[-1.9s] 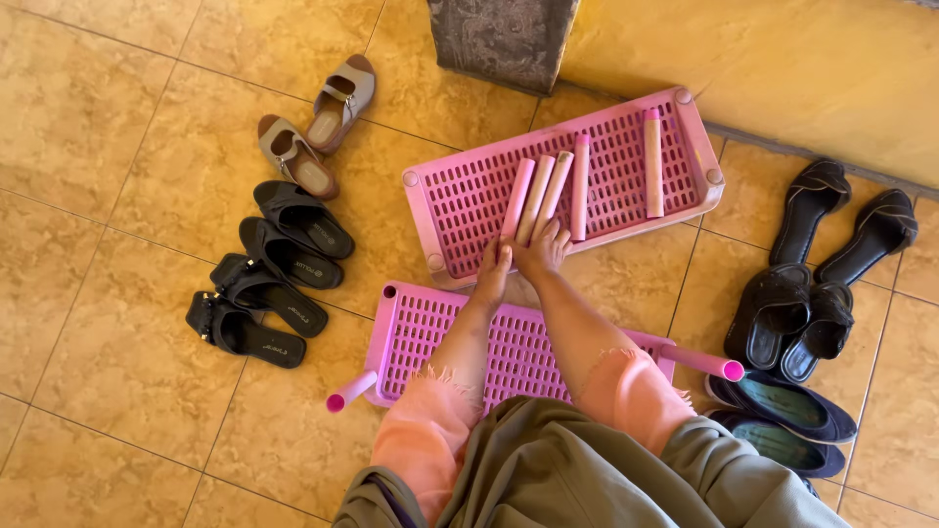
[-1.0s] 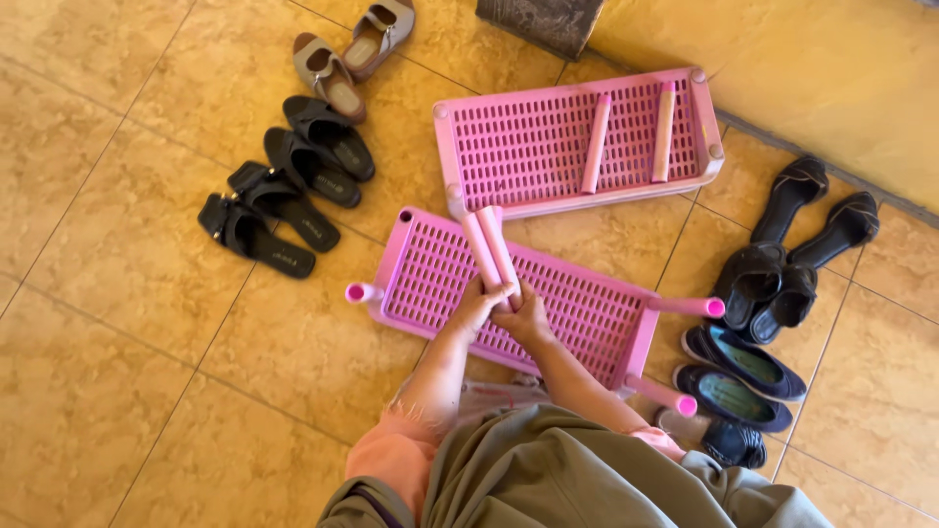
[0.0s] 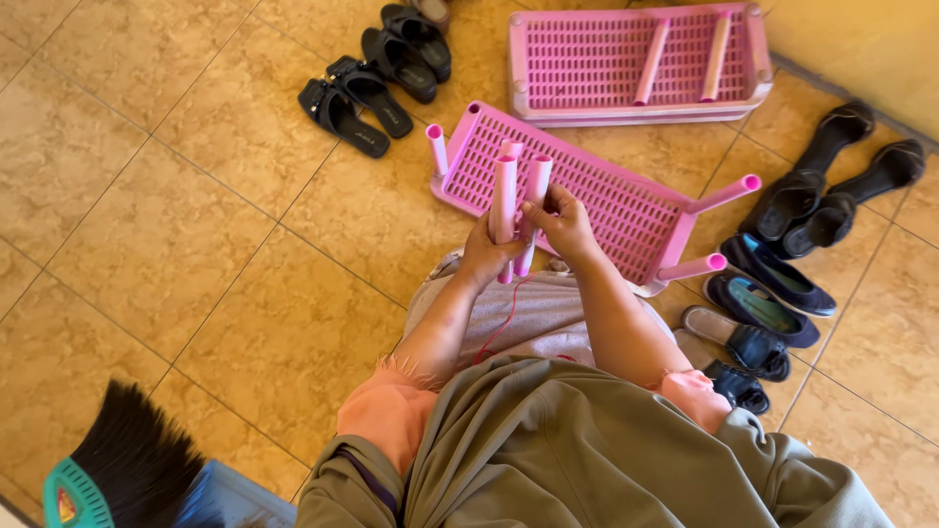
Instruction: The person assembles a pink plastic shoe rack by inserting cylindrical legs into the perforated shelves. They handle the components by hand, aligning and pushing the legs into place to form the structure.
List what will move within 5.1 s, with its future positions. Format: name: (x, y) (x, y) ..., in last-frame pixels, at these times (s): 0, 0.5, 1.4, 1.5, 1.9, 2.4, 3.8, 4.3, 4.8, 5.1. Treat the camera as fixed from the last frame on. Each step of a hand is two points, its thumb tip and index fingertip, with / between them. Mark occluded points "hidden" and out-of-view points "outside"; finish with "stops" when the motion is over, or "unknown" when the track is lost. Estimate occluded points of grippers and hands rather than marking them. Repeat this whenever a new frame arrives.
bunch of pink tube legs: (505, 202) (503, 181) (501, 140) (500, 139) (497, 148) (498, 156) (594, 57) (599, 70) (601, 77) (608, 95)
pink tube leg: (533, 210) (533, 139) (495, 87) (494, 86) (490, 97) (461, 72) stops
faded pink tube leg: (714, 56) (714, 56) (714, 56) (714, 56) (714, 56) (714, 56) (714, 56) (714, 56) (716, 59) (723, 75)
left hand: (527, 240)/(515, 213) (505, 218)/(496, 192) (502, 167)/(495, 143) (503, 166)/(496, 142) (506, 174)/(494, 145) (513, 194)/(510, 163) (551, 139)/(541, 122) (538, 119)/(521, 112) (523, 112)/(493, 112) (520, 122)/(509, 122)
right hand: (526, 205)/(529, 198) (524, 140)/(529, 140) (497, 92)/(507, 92) (492, 93)/(502, 88) (482, 99)/(490, 95) (533, 134)/(503, 140) (583, 69)/(595, 75) (619, 101)/(645, 101) (609, 114)/(620, 111) (620, 134)/(636, 130)

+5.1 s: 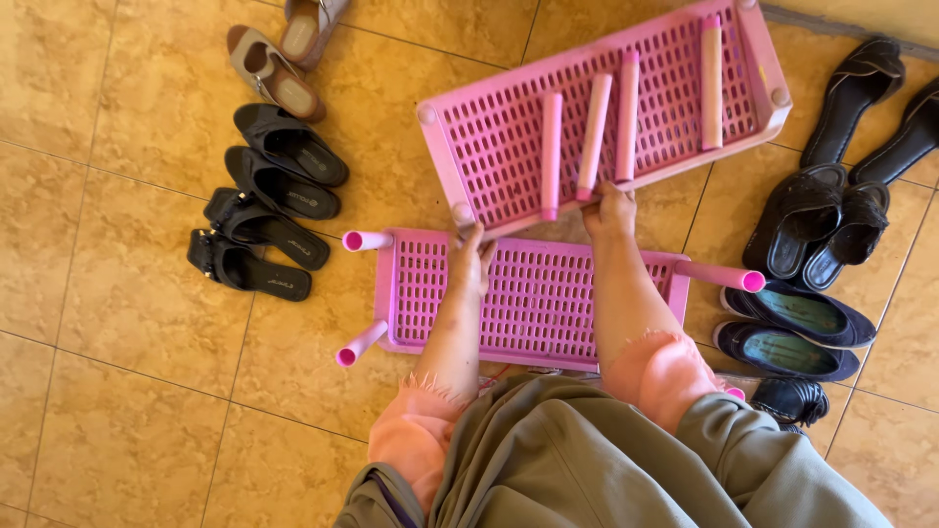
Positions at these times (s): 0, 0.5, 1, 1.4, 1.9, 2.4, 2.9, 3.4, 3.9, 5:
stacked pink perforated shelves: (602, 120) (619, 193) (611, 259) (594, 331) (571, 370) (549, 405) (542, 422) (540, 434) (528, 428) (529, 409)
bunch of pink tube legs: (572, 147) (599, 226) (588, 305) (587, 385) (586, 461) (571, 501) outside outside outside (642, 444)
pink tube leg: (627, 116) (637, 189) (626, 253) (614, 306) (599, 344) (576, 364) (560, 374) (527, 391) (718, 417) hidden
faded pink tube leg: (712, 82) (722, 142) (712, 185) (703, 251) (691, 288) (645, 298) (634, 301) (628, 336) (592, 336) (567, 304)
left hand: (480, 226)/(470, 219) (504, 315)/(502, 305) (500, 387)/(493, 389) (498, 445)/(448, 413) (388, 458)/(398, 430) (421, 475)/(428, 450) (462, 424)/(431, 414) (463, 426)/(434, 419) (457, 420)/(431, 417) (451, 413)/(423, 411)
right hand: (601, 184)/(619, 167) (617, 254)/(634, 231) (610, 306)/(624, 285) (611, 356)/(626, 323) (620, 373)/(625, 349) (610, 386)/(611, 367) (610, 411)/(609, 402) (537, 461)/(557, 401) (654, 402)/(699, 384) (644, 335)/(684, 345)

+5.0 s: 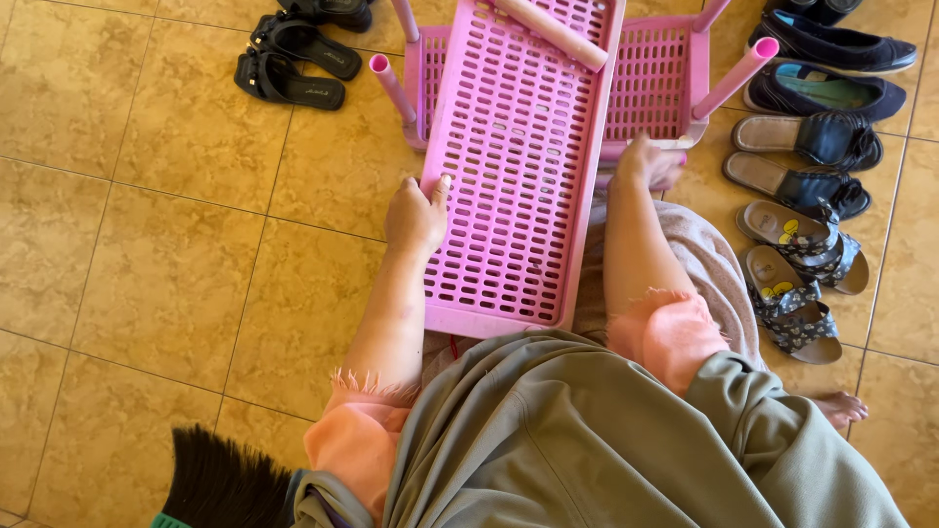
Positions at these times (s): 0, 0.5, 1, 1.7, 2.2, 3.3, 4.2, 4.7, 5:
stacked pink perforated shelves: (521, 154) (522, 159) (521, 155) (530, 163) (523, 146) (549, 90) (553, 74) (548, 87) (549, 98)
faded pink tube leg: (552, 29) (559, 33) (641, 168) stops
left hand: (446, 179)/(420, 191) (451, 178)/(425, 187) (451, 176)/(424, 186) (456, 179)/(448, 185) (425, 163)/(443, 147) (427, 191)/(441, 168) (481, 204)/(473, 173) (481, 203)/(471, 169) (483, 199)/(478, 185)
right hand: (640, 142)/(681, 150) (571, 68)/(595, 54) (622, 149)/(613, 159) (585, 161)/(594, 163) (607, 161)/(601, 121) (614, 116)/(638, 79) (482, 206)/(454, 174) (466, 207)/(454, 187) (470, 211)/(450, 195)

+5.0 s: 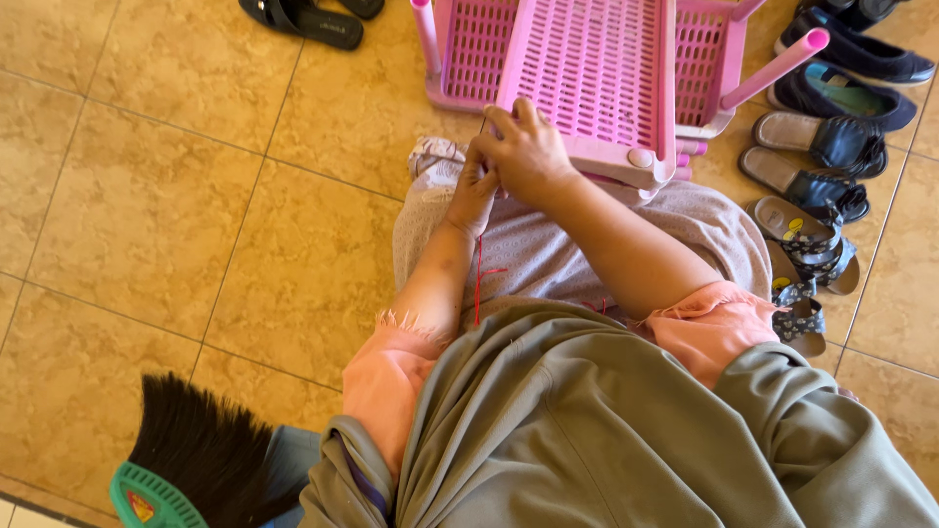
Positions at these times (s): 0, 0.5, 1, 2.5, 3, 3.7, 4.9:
stacked pink perforated shelves: (593, 66) (564, 93) (563, 76) (573, 5) (521, 40) (538, 61) outside
left hand: (507, 162)/(502, 148) (480, 145)/(463, 119) (490, 144)/(474, 120) (511, 121)/(457, 98) (482, 141)/(473, 114) (429, 167)/(437, 139) (627, 116)/(541, 34)
right hand: (495, 171)/(479, 151) (601, 165)/(646, 134) (590, 166)/(610, 149) (630, 93)/(626, 85) (636, 105)/(601, 100) (653, 52)/(637, 30) (586, 123)/(567, 60)

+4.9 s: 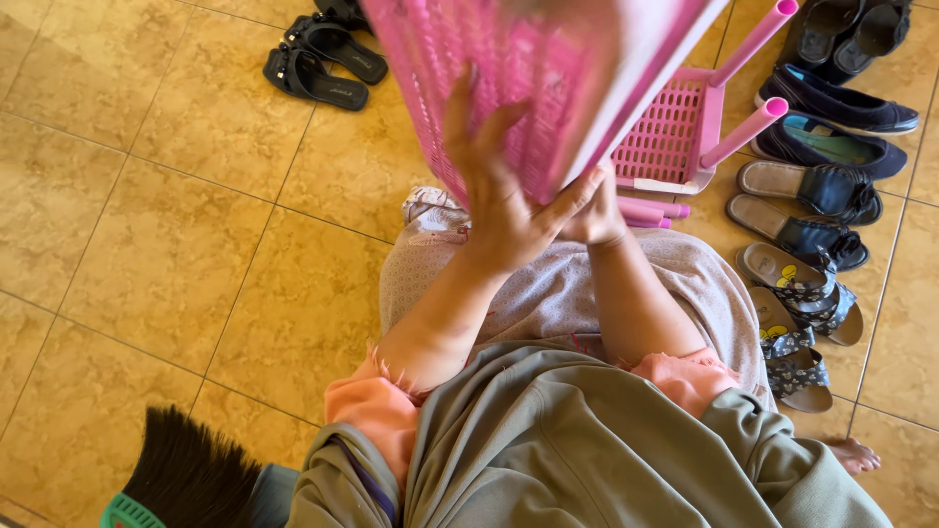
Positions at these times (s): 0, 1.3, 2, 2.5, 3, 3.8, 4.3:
stacked pink perforated shelves: (521, 70) (538, 156) (547, 142) (588, 244) (561, 276) (548, 272) (548, 276)
left hand: (597, 167)/(515, 100) (594, 291)/(564, 212) (561, 349)/(564, 266) (596, 442)/(582, 384) (588, 304)/(576, 223) (566, 328)/(589, 260) (588, 340)/(568, 246)
right hand: (567, 172)/(551, 118) (590, 259)/(662, 178) (602, 314)/(569, 244) (629, 290)/(715, 198) (581, 295)/(583, 241) (575, 320)/(552, 285) (589, 322)/(594, 247)

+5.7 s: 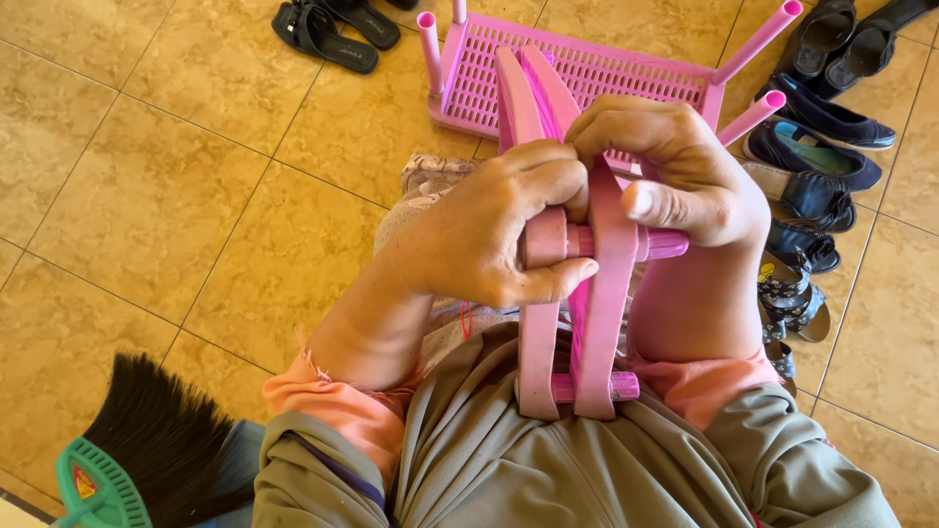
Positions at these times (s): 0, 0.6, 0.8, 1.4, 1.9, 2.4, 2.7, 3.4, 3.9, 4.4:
stacked pink perforated shelves: (572, 227) (571, 227) (573, 228) (564, 231) (564, 238) (573, 210) (563, 176) (570, 178) (594, 201) (578, 191)
left hand: (588, 273)/(565, 222) (600, 275)/(578, 186) (592, 280)/(576, 195) (574, 292)/(539, 234) (591, 304)/(550, 243) (607, 280)/(584, 178) (590, 268)/(596, 187) (604, 268)/(616, 202) (617, 290)/(614, 170) (585, 273)/(591, 220)
right hand: (632, 211)/(581, 172) (621, 209)/(576, 171) (617, 217)/(564, 177) (577, 240)/(571, 227) (591, 251)/(586, 230) (610, 288)/(601, 174) (593, 267)/(612, 181) (595, 236)/(594, 205) (658, 265)/(723, 169) (594, 324)/(591, 283)

